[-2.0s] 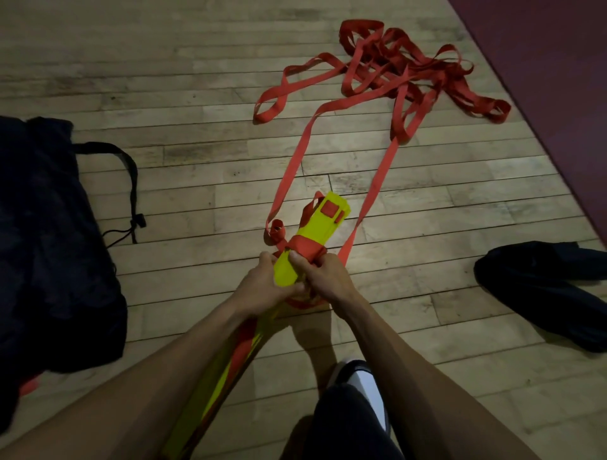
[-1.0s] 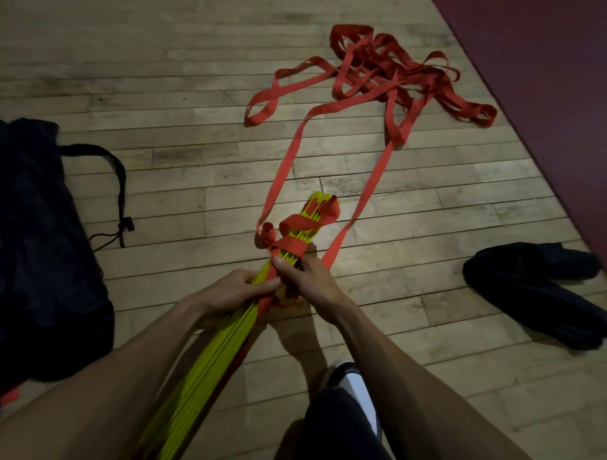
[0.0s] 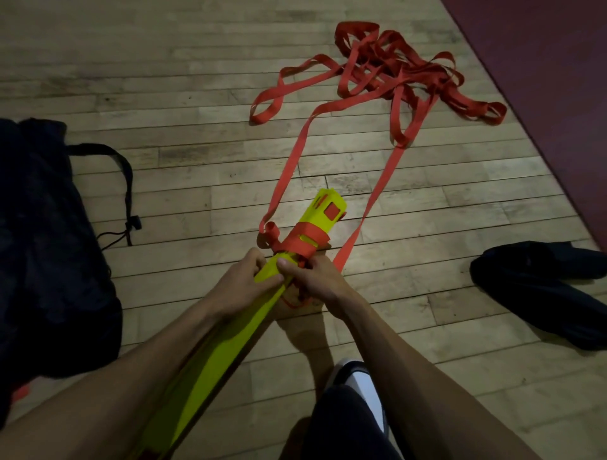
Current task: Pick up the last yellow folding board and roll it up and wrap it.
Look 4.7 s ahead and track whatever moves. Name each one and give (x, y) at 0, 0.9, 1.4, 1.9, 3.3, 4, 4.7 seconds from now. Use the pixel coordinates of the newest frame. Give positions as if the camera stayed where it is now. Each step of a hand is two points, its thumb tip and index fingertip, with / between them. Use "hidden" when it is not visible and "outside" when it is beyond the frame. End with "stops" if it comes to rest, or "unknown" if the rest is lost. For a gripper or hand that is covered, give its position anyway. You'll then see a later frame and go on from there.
bundle of yellow ladder slats: (254, 302) (257, 295) (246, 289) (264, 289) (264, 272) (270, 264) (269, 272)
left hand: (283, 272)/(267, 269) (285, 272)/(277, 250) (281, 278)/(270, 277) (295, 275)/(295, 274) (274, 276)/(268, 243) (278, 278)/(252, 264) (280, 286)/(278, 283)
right hand: (278, 261)/(282, 270) (276, 251)/(283, 269) (270, 253)/(282, 275) (279, 250)/(282, 266) (270, 239)/(279, 269) (276, 239)/(284, 262) (271, 246)/(277, 259)

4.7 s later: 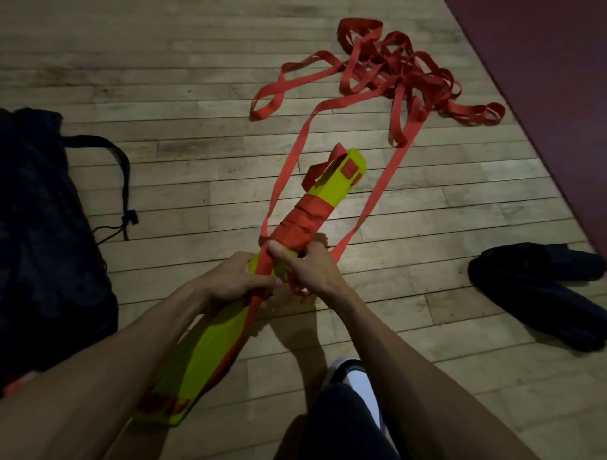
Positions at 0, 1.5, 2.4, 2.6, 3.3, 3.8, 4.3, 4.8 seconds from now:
bundle of yellow ladder slats: (267, 268) (277, 259) (273, 263) (266, 262) (278, 265) (266, 261) (281, 255) (273, 250)
left hand: (279, 283)/(277, 280) (289, 265)/(287, 266) (278, 274)/(275, 262) (279, 276)/(259, 259) (286, 281)/(275, 253) (279, 276)/(248, 264) (281, 264)/(274, 248) (274, 267)/(246, 255)
right hand: (270, 242)/(276, 256) (283, 241)/(285, 260) (283, 244)/(294, 273) (279, 249)/(288, 275) (282, 250)/(285, 266) (277, 258)/(289, 273) (278, 247)/(287, 264) (272, 241)/(282, 271)

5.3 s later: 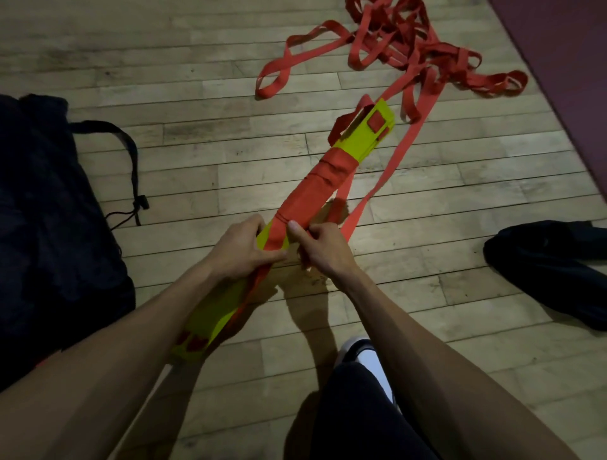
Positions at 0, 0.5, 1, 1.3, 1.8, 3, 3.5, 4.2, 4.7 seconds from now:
bundle of yellow ladder slats: (283, 228) (288, 234) (282, 227) (293, 229) (287, 231) (282, 234) (299, 229) (290, 232) (302, 230)
left hand: (288, 252)/(267, 239) (292, 241)/(286, 244) (288, 245)/(261, 233) (296, 245)/(288, 234) (287, 253)/(270, 242) (292, 258)/(292, 250) (303, 246)/(301, 249) (301, 250)/(281, 240) (304, 264)/(282, 236)
right hand: (290, 219)/(296, 249) (284, 225)/(288, 242) (278, 218)/(291, 251) (288, 225)/(297, 248) (279, 226)/(289, 251) (281, 226)/(290, 254) (286, 225)/(295, 241) (288, 224)/(297, 251) (280, 226)/(291, 251)

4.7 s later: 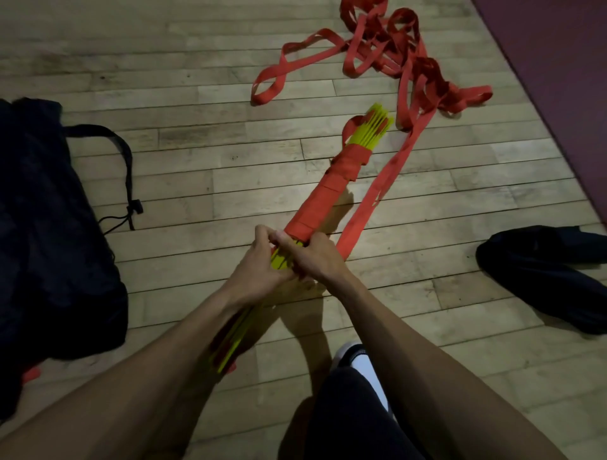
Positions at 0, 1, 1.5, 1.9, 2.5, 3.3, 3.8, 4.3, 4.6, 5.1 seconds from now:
bundle of yellow ladder slats: (297, 235) (280, 239) (295, 229) (281, 240) (283, 251) (294, 247) (286, 246) (289, 248) (292, 244) (296, 239)
long red strap: (407, 76) (406, 79) (406, 78) (404, 80) (405, 84) (403, 86) (403, 86) (399, 88) stops
left hand: (299, 269)/(277, 241) (292, 260)/(284, 244) (295, 254)/(280, 239) (280, 273)/(262, 262) (281, 288)/(266, 261) (284, 285)/(265, 252) (271, 254)/(268, 258) (283, 273)/(274, 260) (283, 272)/(267, 257) (280, 261)/(278, 285)
right hand: (276, 230)/(286, 256) (281, 229)/(288, 262) (279, 231)/(280, 249) (267, 243)/(284, 269) (273, 249)/(288, 275) (273, 248)/(283, 279) (278, 243)/(287, 276) (281, 246)/(283, 271) (271, 242)/(280, 273) (283, 238)/(289, 268)

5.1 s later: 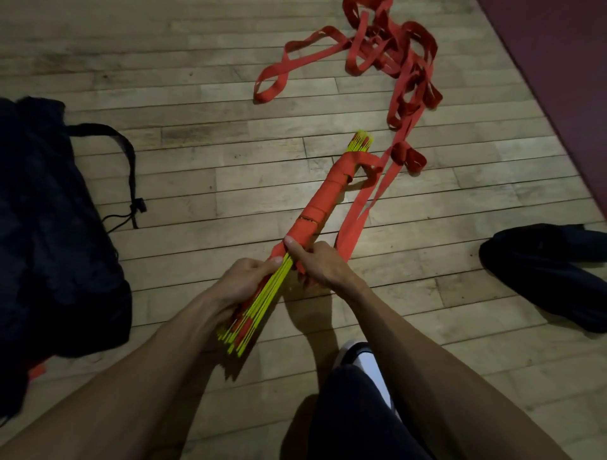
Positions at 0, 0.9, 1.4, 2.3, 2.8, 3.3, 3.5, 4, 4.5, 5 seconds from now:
bundle of yellow ladder slats: (300, 237) (291, 242) (292, 231) (291, 227) (299, 225) (295, 224) (299, 226) (298, 219) (306, 220) (307, 224)
left hand: (283, 259)/(282, 283) (282, 281)/(265, 271) (283, 265)/(275, 259) (294, 267)/(285, 265) (294, 263)/(286, 264) (297, 272)/(280, 270) (290, 280)/(268, 260) (274, 250)/(276, 255) (296, 260)/(296, 269) (292, 271)/(281, 261)
right hand: (287, 236)/(293, 267) (276, 251)/(290, 276) (277, 244)/(290, 268) (281, 236)/(288, 264) (277, 240)/(296, 264) (281, 240)/(293, 265) (274, 248)/(291, 266) (287, 236)/(301, 263) (285, 232)/(286, 256) (275, 245)/(289, 268)

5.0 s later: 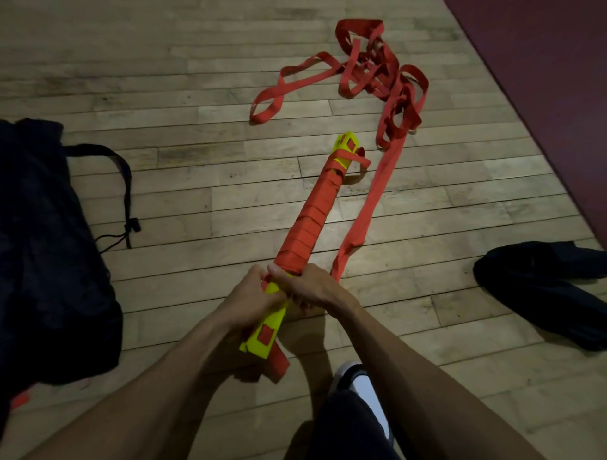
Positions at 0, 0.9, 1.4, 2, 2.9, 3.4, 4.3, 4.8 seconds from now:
bundle of yellow ladder slats: (301, 243) (303, 232) (312, 230) (309, 231) (315, 217) (321, 221) (313, 223) (325, 225)
left hand: (286, 291)/(275, 280) (288, 291)/(285, 301) (296, 285)/(278, 288) (292, 288)/(273, 289) (270, 266)/(282, 290) (277, 269)/(287, 288) (284, 285)/(280, 293) (290, 277)/(282, 277)
right hand: (269, 265)/(283, 288) (277, 257)/(279, 279) (276, 262)/(286, 285) (275, 265)/(284, 285) (281, 253)/(284, 278) (284, 262)/(288, 283) (280, 279)/(284, 291) (279, 263)/(282, 283)

